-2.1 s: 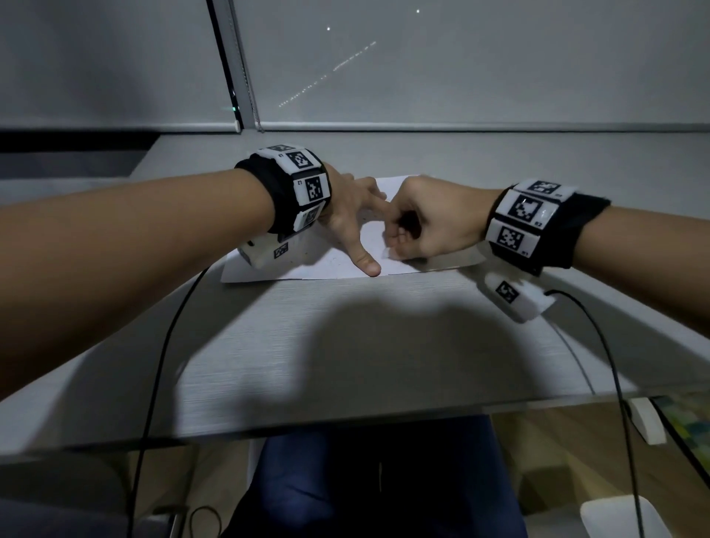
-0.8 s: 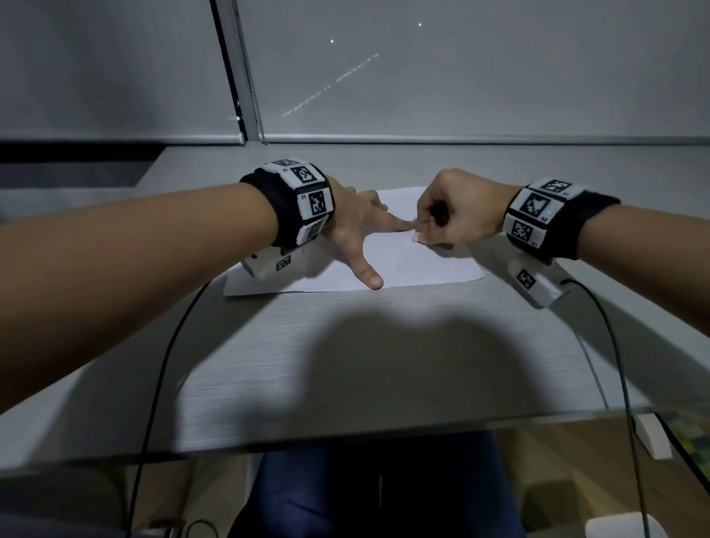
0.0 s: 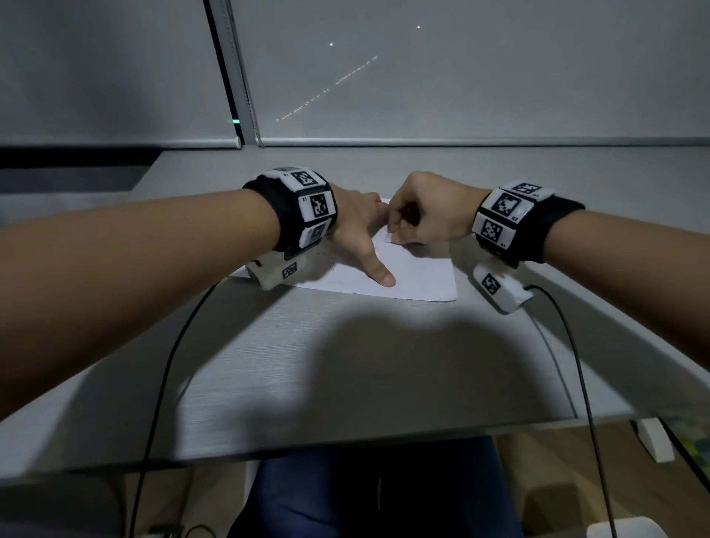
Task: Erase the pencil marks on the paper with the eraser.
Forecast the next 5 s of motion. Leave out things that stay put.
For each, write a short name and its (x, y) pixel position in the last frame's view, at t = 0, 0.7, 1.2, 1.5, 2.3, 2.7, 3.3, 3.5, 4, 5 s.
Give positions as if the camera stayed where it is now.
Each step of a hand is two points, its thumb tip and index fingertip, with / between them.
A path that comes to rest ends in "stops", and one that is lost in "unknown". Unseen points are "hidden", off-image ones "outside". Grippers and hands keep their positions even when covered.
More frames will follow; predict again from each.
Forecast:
white sheet of paper: (354, 242) (354, 242) (354, 242) (354, 242) (354, 242) (354, 242) (360, 252) stops
small white eraser: (389, 237) (394, 227) (395, 232) (400, 222) (394, 244) (384, 252) (410, 238) (396, 223) (385, 227) (389, 240)
left hand: (394, 283)/(390, 222) (398, 286)/(392, 217) (401, 289)/(399, 225) (401, 291)/(403, 220) (403, 289)/(401, 227) (398, 288)/(394, 234) (377, 266)/(370, 199) (396, 265)/(380, 205) (394, 275)/(383, 218) (392, 281)/(390, 226)
right hand: (396, 236)/(397, 236) (400, 224)/(404, 228) (400, 235)/(407, 235) (407, 222)/(411, 222) (397, 244)/(404, 242) (391, 250)/(399, 248) (413, 238)/(422, 237) (412, 216)/(404, 223) (394, 225)/(396, 229) (394, 240)/(399, 240)

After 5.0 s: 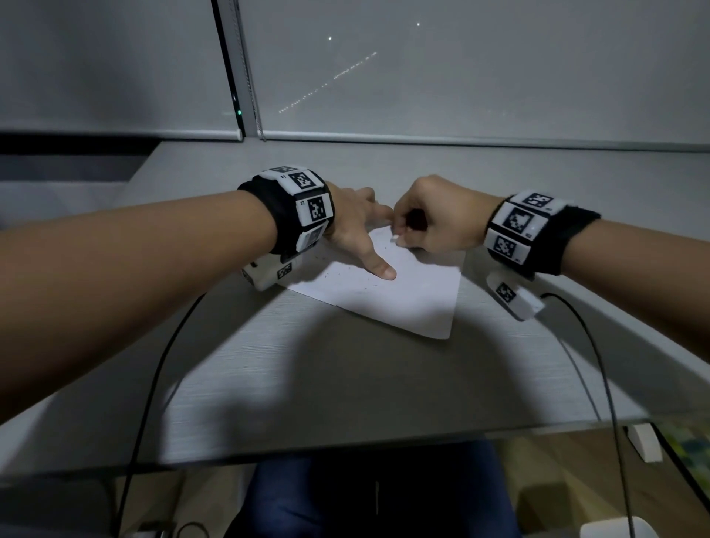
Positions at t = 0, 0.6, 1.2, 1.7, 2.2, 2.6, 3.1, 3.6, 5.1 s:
white sheet of paper: (367, 256) (367, 256) (367, 256) (356, 246) (358, 255) stops
small white eraser: (395, 238) (392, 241) (392, 232) (404, 231) (395, 227) (393, 223) (395, 236) (399, 251) (398, 236)
left hand: (398, 281)/(395, 224) (399, 279)/(395, 221) (394, 277)/(394, 214) (373, 274)/(379, 213) (391, 276)/(389, 212) (387, 282)/(387, 212) (386, 282)/(397, 219) (387, 281)/(398, 217) (388, 257)/(368, 214)
right hand: (400, 238)/(405, 239) (395, 240)/(402, 241) (395, 233)/(402, 234) (405, 234)/(416, 234) (401, 225)/(404, 228) (398, 223)/(402, 223) (401, 235)/(406, 236) (405, 250)/(412, 250) (406, 232)/(414, 234)

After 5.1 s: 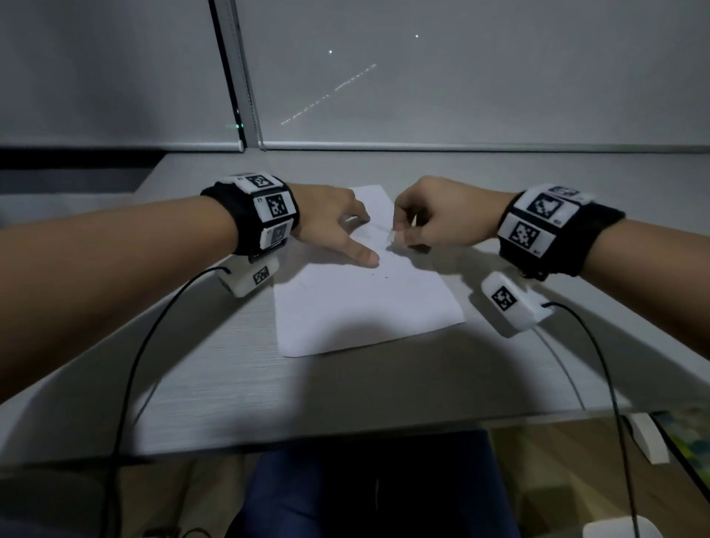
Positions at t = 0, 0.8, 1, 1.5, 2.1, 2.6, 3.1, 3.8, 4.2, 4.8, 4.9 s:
small white eraser: (392, 237) (373, 253) (372, 232) (363, 237) (360, 259) (374, 261) (384, 240) (390, 264) (389, 266) (389, 234) (393, 242)
left hand: (382, 258)/(364, 218) (381, 283)/(376, 241) (380, 282)/(371, 235) (378, 284)/(370, 236) (375, 285)/(367, 246) (382, 287)/(384, 240) (383, 288)/(387, 229) (387, 287)/(390, 224) (387, 285)/(390, 223) (404, 292)/(389, 230) (405, 295)/(392, 228)
right hand: (399, 234)/(407, 235) (378, 251)/(383, 252) (377, 233)/(382, 234) (369, 235)/(375, 239) (368, 258)/(371, 259) (380, 260)/(386, 258) (388, 240)/(394, 242) (393, 263)/(402, 263) (393, 268)/(401, 268) (397, 233)/(402, 236) (400, 242)/(406, 243)

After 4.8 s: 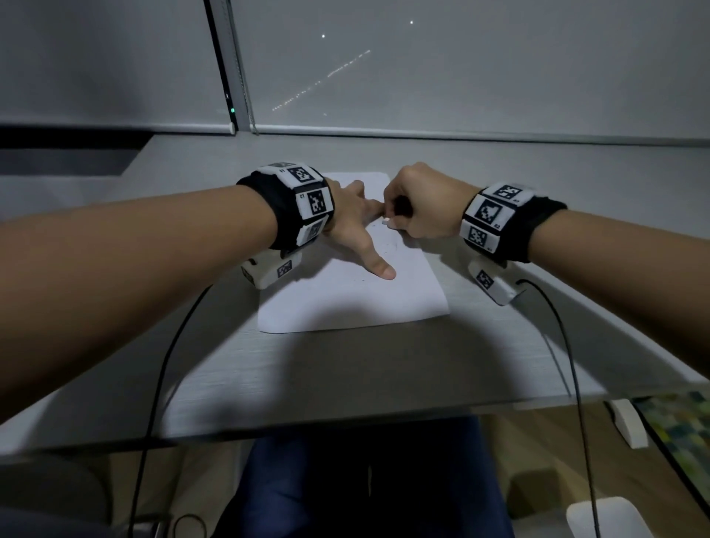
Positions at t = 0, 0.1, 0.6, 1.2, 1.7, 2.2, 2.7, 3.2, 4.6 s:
small white eraser: (385, 221) (389, 230) (387, 240) (388, 228) (389, 242) (392, 188) (388, 214) (371, 212) (375, 222)
left hand: (399, 279)/(385, 217) (401, 282)/(388, 215) (396, 279)/(384, 216) (397, 277)/(385, 213) (395, 278)/(386, 213) (368, 287)/(388, 202) (374, 258)/(360, 208) (371, 267)/(367, 206) (371, 267)/(375, 207)
right hand: (392, 221)/(398, 224) (396, 229)/(402, 230) (395, 238)/(401, 238) (397, 227)/(401, 231) (396, 243)/(402, 244) (395, 186)/(403, 188) (392, 216)/(399, 215) (376, 213)/(381, 211) (381, 224)/(386, 225)

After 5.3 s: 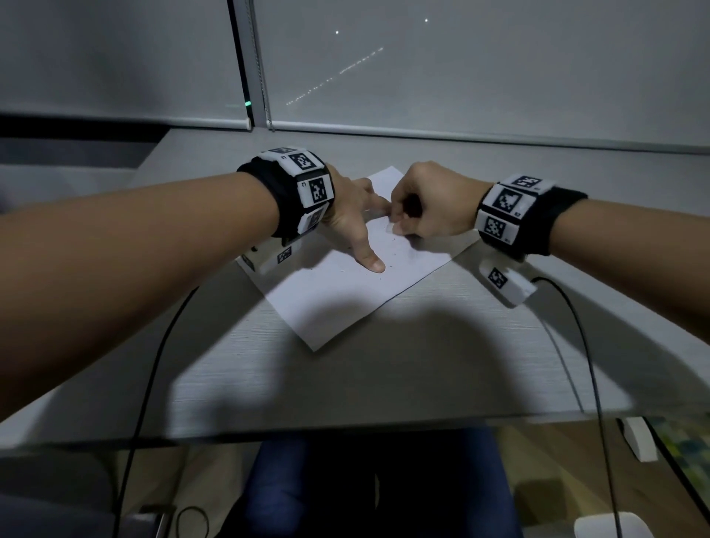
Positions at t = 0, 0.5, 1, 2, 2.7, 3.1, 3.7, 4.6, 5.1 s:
white sheet of paper: (354, 244) (360, 240) (353, 240) (353, 240) (345, 243) (333, 263) (329, 272) (329, 272) (315, 266)
small white eraser: (392, 227) (397, 210) (368, 230) (370, 222) (388, 200) (400, 214) (395, 227) (391, 229) (392, 207)
left hand: (388, 268)/(393, 204) (372, 251)/(359, 196) (376, 267)/(365, 211) (378, 272)/(367, 207) (370, 274)/(359, 202) (383, 246)/(389, 186) (379, 258)/(400, 216) (380, 260)/(396, 208) (363, 256)/(382, 198)
right hand: (397, 228)/(402, 226) (409, 206)/(409, 210) (376, 227)/(377, 226) (377, 222)/(379, 221) (400, 200)/(403, 202) (407, 214)/(409, 213) (403, 225)/(405, 225) (396, 231)/(400, 231) (405, 205)/(401, 203)

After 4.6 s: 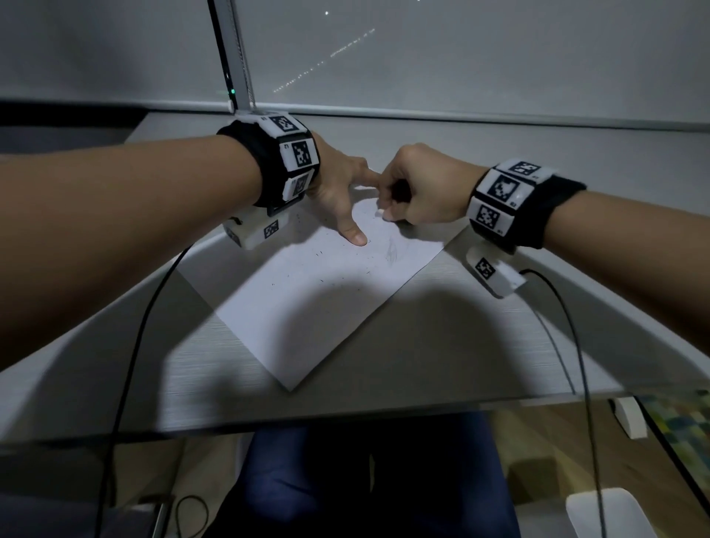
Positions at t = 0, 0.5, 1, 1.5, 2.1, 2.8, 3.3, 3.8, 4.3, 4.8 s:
white sheet of paper: (317, 260) (303, 253) (304, 252) (304, 252) (316, 255) stops
small white eraser: (379, 213) (381, 189) (395, 230) (396, 238) (391, 200) (389, 205) (377, 220) (383, 227) (396, 212) (390, 218)
left hand: (369, 245)/(385, 191) (350, 241)/(370, 181) (356, 249)/(379, 188) (356, 247)/(375, 182) (394, 252)/(388, 193) (394, 238)/(392, 183) (388, 240)/(382, 192) (390, 241)/(390, 191) stops
right hand: (385, 214)/(388, 214) (394, 188)/(390, 186) (403, 233)/(403, 227) (403, 240)/(405, 237) (396, 199)/(402, 199) (395, 210)/(398, 208) (386, 218)/(392, 219) (392, 223)/(396, 223) (400, 214)/(404, 211) (394, 218)/(399, 217)

